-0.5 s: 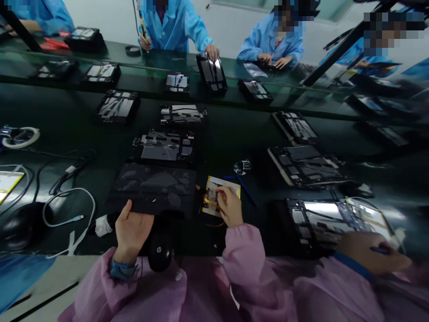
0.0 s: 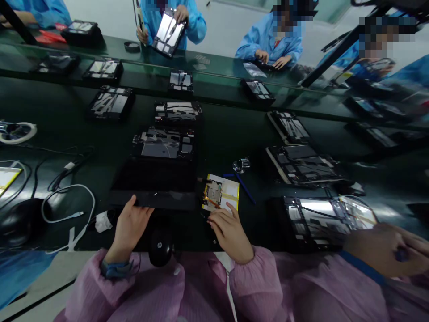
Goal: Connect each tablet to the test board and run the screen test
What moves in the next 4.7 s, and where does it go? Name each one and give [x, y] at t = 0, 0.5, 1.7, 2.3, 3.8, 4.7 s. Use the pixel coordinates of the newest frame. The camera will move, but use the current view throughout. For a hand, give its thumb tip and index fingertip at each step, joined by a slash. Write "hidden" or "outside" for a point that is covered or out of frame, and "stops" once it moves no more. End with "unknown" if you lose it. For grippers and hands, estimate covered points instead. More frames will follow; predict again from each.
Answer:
test board with yellow-edged battery: [221, 194] [223, 196] [222, 196] [220, 209] [215, 213] [215, 214]
left hand: [151, 204]/[154, 204] [193, 216]/[199, 209] [198, 210]/[194, 213] [203, 196]/[202, 197] stops
right hand: [212, 220]/[207, 223] [208, 214]/[205, 222] [315, 233]/[277, 223] [215, 201]/[210, 192] [215, 194]/[211, 195] [215, 195]/[209, 195]

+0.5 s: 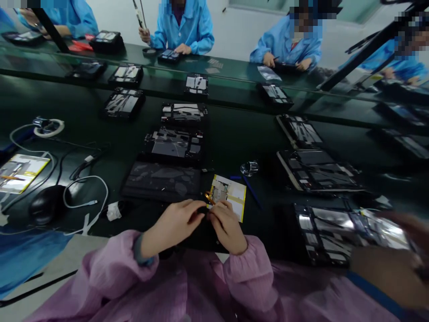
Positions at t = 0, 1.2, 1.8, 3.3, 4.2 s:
test board with yellow-edged battery: [227, 197] [227, 198] [225, 210] [219, 214] [219, 216]
left hand: [197, 213]/[203, 207] [202, 209]/[198, 212] [208, 197]/[207, 197] stops
right hand: [212, 213]/[208, 221] [325, 242]/[283, 229] [220, 203]/[215, 194] [220, 196]/[216, 197] [221, 197]/[214, 196]

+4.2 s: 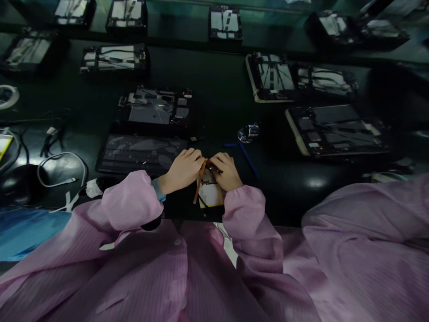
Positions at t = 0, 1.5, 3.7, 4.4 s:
test board with yellow-edged battery: [210, 186] [214, 174] [204, 161] [217, 171]
left hand: [198, 165]/[200, 164] [204, 174]/[205, 171] [184, 167]/[191, 145] [205, 152]/[204, 156]
right hand: [213, 166]/[206, 166] [216, 179]/[220, 158] [208, 157]/[204, 146] [216, 165]/[216, 150]

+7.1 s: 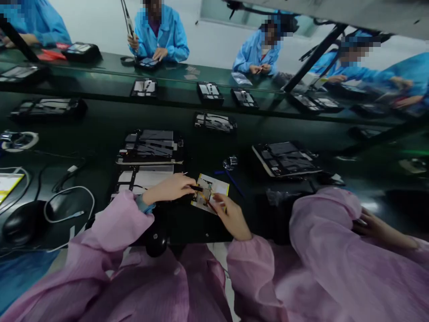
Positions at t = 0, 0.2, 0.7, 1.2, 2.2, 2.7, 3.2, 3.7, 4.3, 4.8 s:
tablet with film-covered black screen: [146, 181] [146, 181] [146, 181] [153, 181] [149, 177] [148, 181] [146, 179] [140, 181] [148, 185] [154, 190]
test board with yellow-edged battery: [210, 194] [212, 193] [214, 187] [203, 189] stops
left hand: [195, 190]/[197, 190] [190, 181]/[190, 181] [182, 167]/[185, 167] [123, 196]/[120, 185] unknown
right hand: [216, 203]/[213, 196] [206, 214]/[200, 205] [215, 192]/[208, 184] [190, 196]/[178, 188] [188, 155]/[176, 159] [178, 156]/[168, 160] [186, 154]/[174, 173] [185, 184]/[185, 183] [192, 171]/[186, 174] [188, 174]/[181, 175]

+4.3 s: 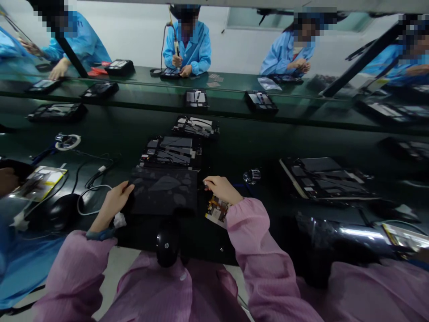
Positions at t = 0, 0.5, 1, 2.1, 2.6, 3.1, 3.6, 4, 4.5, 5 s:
test board with yellow-edged battery: [219, 209] [219, 209] [219, 209] [233, 200] stops
left hand: [133, 185]/[133, 185] [141, 185]/[137, 175] [165, 221]/[174, 198] [211, 192]/[214, 196] [215, 196]/[212, 198] [210, 195]/[208, 200] stops
right hand: [207, 182]/[201, 186] [203, 185]/[196, 185] [209, 186]/[206, 188] [266, 229]/[258, 212] [285, 227]/[271, 209] [221, 209]/[223, 193] [224, 210]/[224, 195] [224, 209]/[224, 194] [325, 236]/[329, 213] [321, 235]/[326, 215]

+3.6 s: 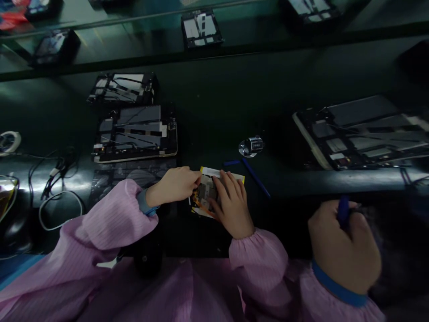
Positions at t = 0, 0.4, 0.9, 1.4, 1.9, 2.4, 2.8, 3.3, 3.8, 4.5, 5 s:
test board with yellow-edged battery: [217, 193] [217, 193] [216, 193] [216, 194] [216, 193] [215, 195] [215, 196] [214, 198] [204, 207] [214, 194] [214, 192]
left hand: [194, 183]/[196, 184] [194, 182]/[196, 184] [194, 182]/[195, 184] [193, 181]/[196, 184] [193, 180]/[196, 178] [193, 180]/[197, 177] [195, 180]/[198, 178] [195, 207]/[202, 203] [179, 183]/[181, 183] [180, 179]/[183, 183] [179, 182]/[185, 184]
right hand: [213, 196]/[212, 177] [212, 196]/[212, 177] [359, 225]/[381, 200] [350, 220]/[369, 196] [348, 217]/[360, 187] [240, 211]/[233, 195] [378, 214]/[341, 183] [217, 229]/[211, 210] [344, 225]/[272, 223] [359, 207]/[338, 198] [344, 211]/[301, 186]

